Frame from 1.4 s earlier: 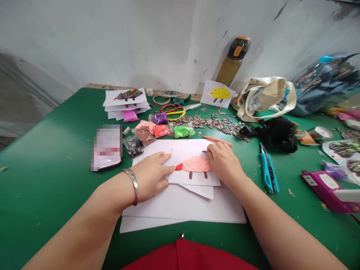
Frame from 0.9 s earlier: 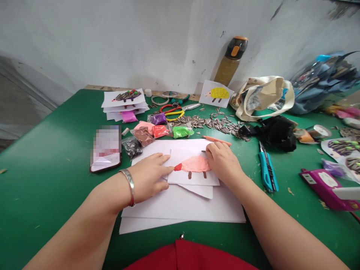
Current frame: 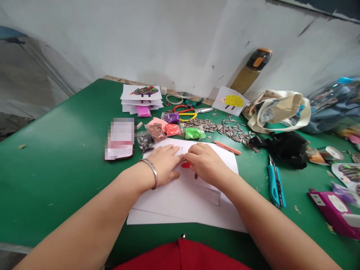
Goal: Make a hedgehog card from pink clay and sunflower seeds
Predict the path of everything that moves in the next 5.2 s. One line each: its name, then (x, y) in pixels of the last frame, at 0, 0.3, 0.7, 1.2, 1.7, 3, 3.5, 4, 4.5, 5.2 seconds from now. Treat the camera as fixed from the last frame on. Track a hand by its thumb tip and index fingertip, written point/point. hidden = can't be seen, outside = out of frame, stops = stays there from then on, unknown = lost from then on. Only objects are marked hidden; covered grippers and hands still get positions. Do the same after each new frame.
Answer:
right hand: (188, 161)/(188, 164) (189, 164)/(191, 169) (188, 164)/(191, 170) (190, 161)/(191, 166) (192, 161)/(195, 167) (189, 163)/(191, 169) (192, 165)/(191, 170) (191, 167)/(190, 170) (193, 159)/(194, 165) (188, 165)/(185, 170)

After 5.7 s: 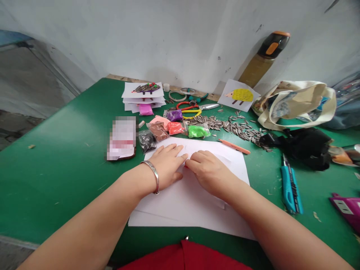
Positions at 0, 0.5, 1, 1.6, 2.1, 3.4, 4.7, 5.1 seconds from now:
small dark brown clay piece: hidden hidden hidden hidden (209, 156) (215, 158) (206, 163) (205, 163)
left hand: (181, 175)/(187, 159) (181, 175)/(187, 159) (181, 175)/(187, 159) (181, 175)/(187, 159) (181, 172)/(187, 159) (193, 160)/(186, 157) (186, 159)/(186, 166) (182, 169)/(186, 168)
right hand: (193, 167)/(190, 171) (190, 167)/(189, 172) (191, 166)/(190, 171) (193, 163)/(185, 165) (216, 156)/(207, 154) (223, 159)/(214, 159) (212, 164)/(205, 165) (209, 164)/(204, 165)

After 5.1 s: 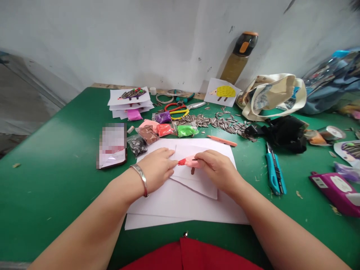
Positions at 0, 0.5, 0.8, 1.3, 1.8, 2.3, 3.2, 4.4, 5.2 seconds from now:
small dark brown clay piece: (195, 160) hidden hidden hidden hidden hidden (201, 152) (209, 148) (205, 146)
left hand: (174, 169)/(178, 167) (173, 177)/(180, 165) (174, 178)/(177, 169) (174, 178)/(177, 169) (174, 179)/(177, 169) (175, 180)/(175, 171) (175, 175)/(179, 164) (176, 181)/(183, 161) (177, 178)/(183, 160)
right hand: (198, 161)/(194, 162) (192, 163)/(187, 167) (185, 166)/(182, 169) (186, 164)/(183, 169) (186, 165)/(183, 169) (187, 164)/(184, 169) (208, 151)/(203, 155) (217, 149)/(211, 152) (211, 146)/(205, 146)

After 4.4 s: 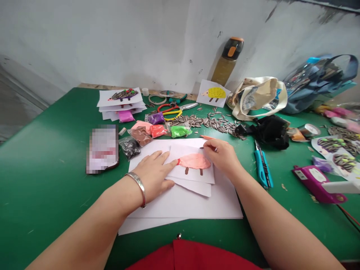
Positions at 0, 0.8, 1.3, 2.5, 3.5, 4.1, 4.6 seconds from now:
left hand: (171, 181)/(177, 161) (171, 179)/(178, 160) (172, 179)/(177, 161) (174, 178)/(174, 171) stops
right hand: (210, 148)/(204, 152) (205, 146)/(198, 146) (215, 148)/(206, 151) (205, 165)/(214, 168) (187, 179)/(182, 169) (186, 187)/(182, 167) (186, 187)/(183, 169)

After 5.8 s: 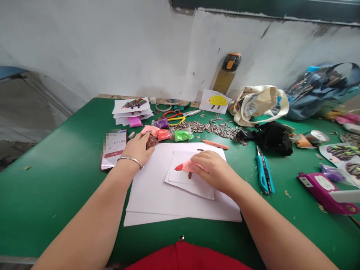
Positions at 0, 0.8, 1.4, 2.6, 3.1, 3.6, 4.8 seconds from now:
small plastic bag of black clay: (138, 143) (141, 144) (178, 158) (178, 162) (180, 159) (175, 160) (174, 158)
left hand: (152, 146)/(150, 133) (145, 153)/(155, 133) (186, 152)/(185, 139) (193, 148)/(185, 161) (191, 144)/(183, 157) (183, 142)/(175, 159) (181, 143)/(174, 158)
right hand: (193, 165)/(194, 172) (192, 168)/(192, 174) (191, 158)/(186, 159) (183, 161)/(191, 161) (187, 149)/(194, 158) (185, 155)/(192, 160) (183, 155)/(176, 154)

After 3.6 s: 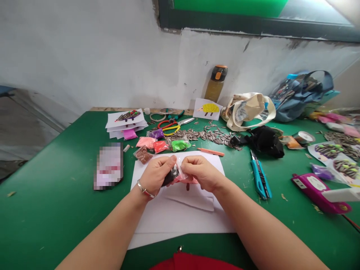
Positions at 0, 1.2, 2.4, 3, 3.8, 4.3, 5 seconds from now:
small plastic bag of black clay: (172, 174) (171, 172) (170, 175) (169, 175) (170, 175) (169, 174) (160, 164)
left hand: (179, 156)/(172, 173) (177, 157)/(171, 171) (177, 156)/(175, 173) (176, 155)/(174, 172) (176, 155)/(173, 171) (174, 154)/(173, 170) (163, 146)/(165, 159)
right hand: (182, 168)/(189, 173) (180, 168)/(172, 167) (179, 172)/(177, 180) (178, 170)/(174, 173) (180, 170)/(175, 172) (180, 164)/(178, 167) (186, 155)/(184, 159)

